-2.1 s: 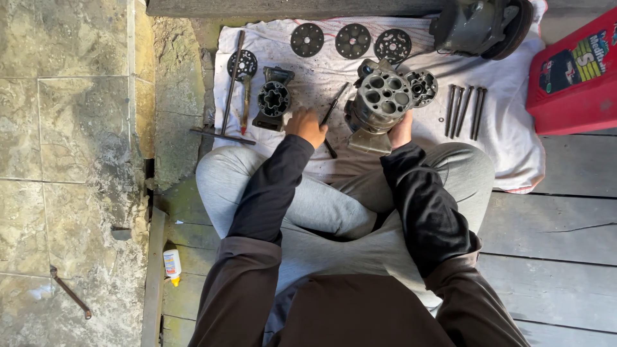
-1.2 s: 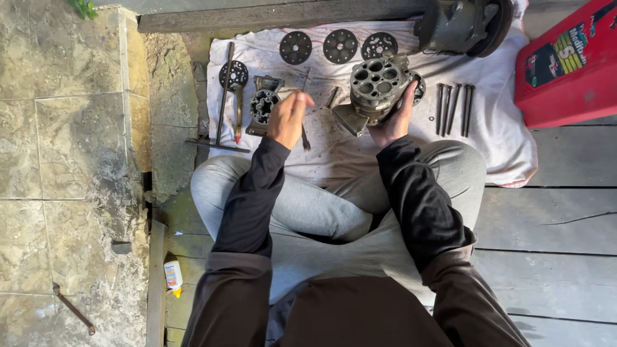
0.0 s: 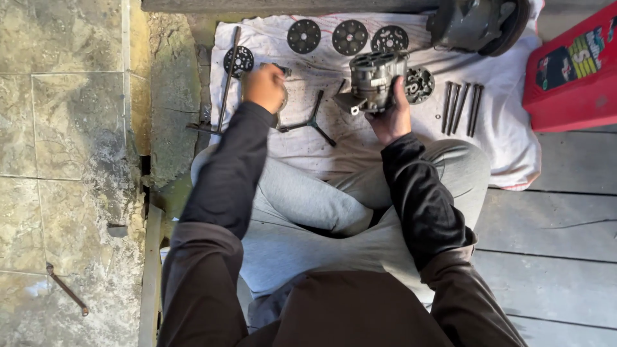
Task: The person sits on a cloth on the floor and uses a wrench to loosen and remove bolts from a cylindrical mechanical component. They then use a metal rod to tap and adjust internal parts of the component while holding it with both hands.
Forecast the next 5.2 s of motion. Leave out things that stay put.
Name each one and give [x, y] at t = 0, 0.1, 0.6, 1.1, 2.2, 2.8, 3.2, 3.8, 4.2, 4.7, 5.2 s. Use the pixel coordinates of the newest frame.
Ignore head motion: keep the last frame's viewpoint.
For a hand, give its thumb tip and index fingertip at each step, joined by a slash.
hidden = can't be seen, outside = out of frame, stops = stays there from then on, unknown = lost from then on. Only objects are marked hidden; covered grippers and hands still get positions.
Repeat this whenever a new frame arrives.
cylindrical metal compressor body: [374, 82] [376, 80] [377, 80] [379, 77] [378, 76] [377, 73] [374, 71] [378, 69] [381, 72] [374, 73] [375, 72]
long T-handle socket wrench: [228, 85] [228, 85] [231, 77] [230, 78] [300, 82] [377, 73] [368, 50] [376, 83] [381, 90] [350, 62] [316, 65]
left hand: [277, 83]/[279, 80] [243, 79]/[243, 73] [226, 102]/[219, 99] [231, 72]/[233, 87] [261, 85]/[251, 110] [315, 77]/[303, 97] [301, 66]/[292, 91] [321, 83]/[312, 106] [325, 90]/[317, 115] [301, 73]/[304, 104] [273, 85]/[273, 110]
right hand: [406, 73]/[376, 79] [405, 75]/[376, 76] [401, 78]/[377, 82] [401, 77]/[375, 82] [390, 81]/[388, 81] [383, 84]/[399, 80] [379, 82]/[391, 75] [372, 88]/[397, 75] [372, 88]/[399, 73] [373, 87]/[391, 76] [401, 77]/[376, 76]

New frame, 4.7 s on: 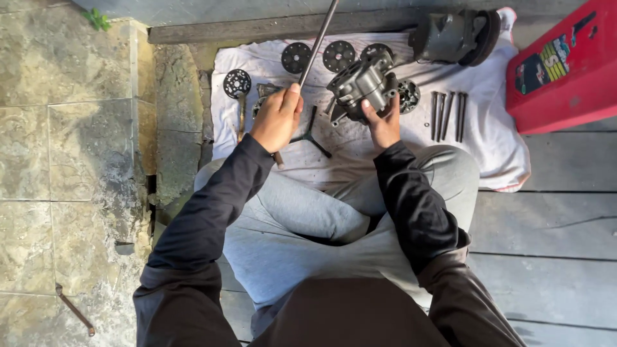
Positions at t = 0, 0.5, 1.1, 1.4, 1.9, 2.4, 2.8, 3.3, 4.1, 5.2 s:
cylindrical metal compressor body: [363, 88] [363, 86] [370, 93] [369, 99] [373, 94] [383, 79] [374, 80] [376, 80] [366, 84] [385, 92]
long T-handle socket wrench: [311, 60] [293, 71] [315, 81] [332, 89] [336, 85] [340, 72] [350, 71] [363, 95] [331, 64] [335, 71]
left hand: [294, 89]/[299, 117] [271, 103]/[271, 125] [286, 106]/[283, 126] [292, 113]/[285, 129] [296, 113]/[285, 131] [306, 102]/[298, 117] [324, 95]/[321, 110] [327, 109]/[321, 122] [315, 84]/[314, 105] [305, 101]/[295, 113]
right hand: [363, 100]/[380, 90] [387, 89]/[366, 90] [399, 97]/[358, 96] [398, 107]/[355, 100] [407, 94]/[368, 87] [398, 92]/[380, 86] [382, 98]/[388, 82] [381, 103]/[391, 87] [375, 102]/[381, 87] [400, 94]/[368, 94]

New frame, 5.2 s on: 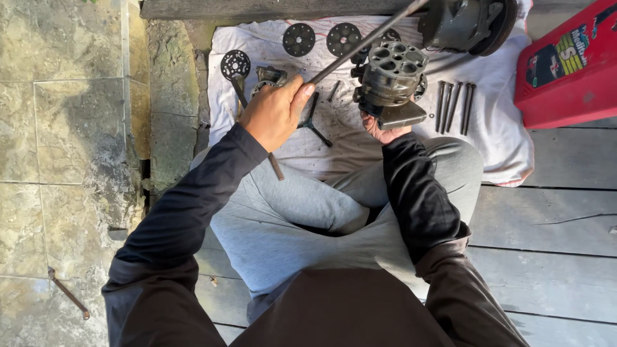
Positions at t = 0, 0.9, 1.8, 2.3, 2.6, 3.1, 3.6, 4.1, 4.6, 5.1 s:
cylindrical metal compressor body: [391, 81] [382, 88] [382, 72] [388, 69] [375, 79] [375, 82] [376, 78] stops
long T-handle socket wrench: [342, 60] [314, 83] [295, 68] [322, 77] [327, 90] [329, 105] [299, 72] [331, 86] [343, 88] [319, 73]
left hand: [309, 92]/[298, 104] [277, 105]/[276, 118] [274, 99]/[275, 119] [308, 115]/[316, 126] [319, 123]/[328, 132] [320, 126]/[331, 135] [306, 102]/[316, 109] [329, 111]/[339, 125] [333, 122]/[344, 136] [320, 114]/[329, 128]
right hand: [408, 84]/[372, 83] [419, 87]/[384, 82] [415, 74]/[386, 67] [399, 88]/[400, 77] [375, 103]/[392, 73] [373, 107]/[392, 72] [376, 108]/[396, 68] [371, 114]/[398, 71] [374, 115]/[400, 75] [374, 109]/[397, 69]

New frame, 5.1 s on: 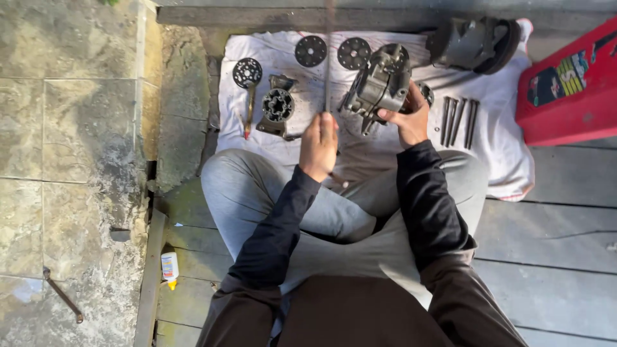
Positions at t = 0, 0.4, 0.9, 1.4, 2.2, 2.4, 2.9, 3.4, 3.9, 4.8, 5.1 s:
cylindrical metal compressor body: [382, 85] [384, 86] [387, 87] [379, 98] [356, 103] [358, 99] [367, 98] [368, 98] [378, 91] [365, 101] [367, 110]
long T-handle socket wrench: [328, 77] [356, 88] [321, 89] [313, 79] [311, 80] [319, 78] [351, 105] [364, 119] [320, 68] [310, 69] [336, 74]
left hand: [327, 118]/[335, 132] [343, 133]/[349, 147] [320, 134]/[330, 147] [304, 116]/[313, 127] [337, 110]/[320, 112] [337, 101]/[323, 106] [314, 117]/[312, 119] [328, 119]/[316, 122] [321, 100]/[313, 114] [353, 128]/[323, 101] [366, 143]/[336, 111]
right hand: [376, 116]/[400, 79] [377, 116]/[401, 78] [382, 113]/[405, 79] [404, 107]/[395, 93] [381, 107]/[369, 102] [387, 102]/[368, 99] [398, 101]/[373, 101] [395, 106]/[374, 104] [400, 97]/[375, 97] [388, 108]/[393, 94] [385, 109]/[375, 107]

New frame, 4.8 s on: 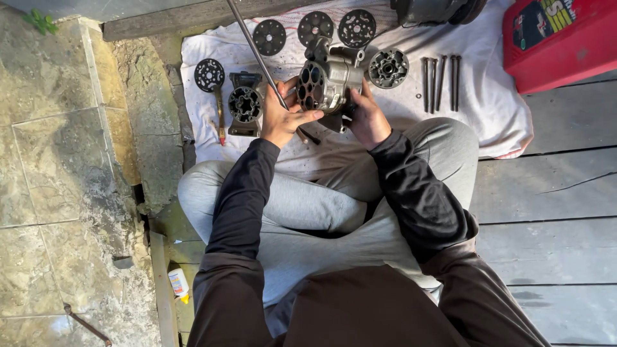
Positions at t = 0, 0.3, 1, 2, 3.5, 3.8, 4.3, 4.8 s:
cylindrical metal compressor body: [328, 85] [332, 93] [358, 89] [373, 73] [387, 90] [382, 79] [355, 91] [354, 101]
long T-handle socket wrench: [262, 64] [289, 64] [277, 64] [332, 69] [271, 70] [289, 70] [336, 74] [337, 81]
left hand: [321, 116]/[284, 94] [336, 129]/[298, 102] [274, 89]/[285, 104] [313, 116]/[311, 110] [271, 105]/[282, 109] [281, 107]/[288, 111] [309, 107]/[302, 106] [303, 106]/[294, 107]
right hand: [353, 87]/[358, 71] [351, 89]/[344, 87] [387, 89]/[360, 83] [387, 85]/[374, 66] [399, 92]/[358, 74] [413, 90]/[377, 71] [365, 107]/[368, 69] [366, 112]/[362, 75]

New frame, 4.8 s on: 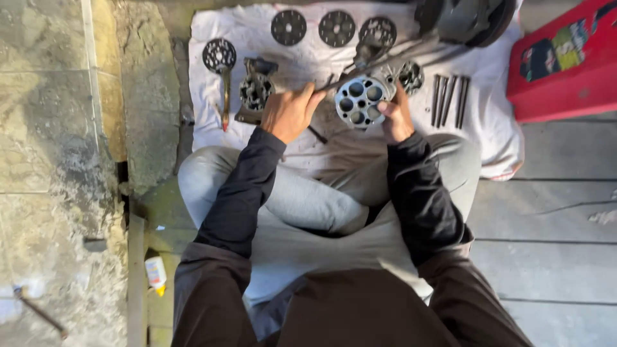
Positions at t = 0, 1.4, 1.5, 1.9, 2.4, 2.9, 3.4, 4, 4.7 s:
cylindrical metal compressor body: [366, 94] [366, 79] [375, 75] [403, 78] [398, 60] [391, 69] [376, 68] [378, 71] [377, 75]
long T-handle socket wrench: [359, 71] [261, 38] [255, 37] [257, 40] [357, 59] [358, 73] [244, 43] [311, 49] [340, 54]
left hand: [321, 92]/[309, 93] [262, 63]/[274, 74] [261, 65]/[271, 75] [261, 67]/[274, 78] [337, 102]/[336, 108] [339, 105]/[339, 110] [263, 66]/[272, 76] [340, 92]/[316, 86] [327, 97]/[323, 94]
right hand: [379, 107]/[377, 69] [392, 79]/[365, 74] [409, 80]/[370, 69] [420, 87]/[381, 73] [414, 73]/[397, 69] [404, 80]/[392, 73] [411, 70]/[364, 71] [410, 82]/[375, 70] [387, 84]/[382, 68]

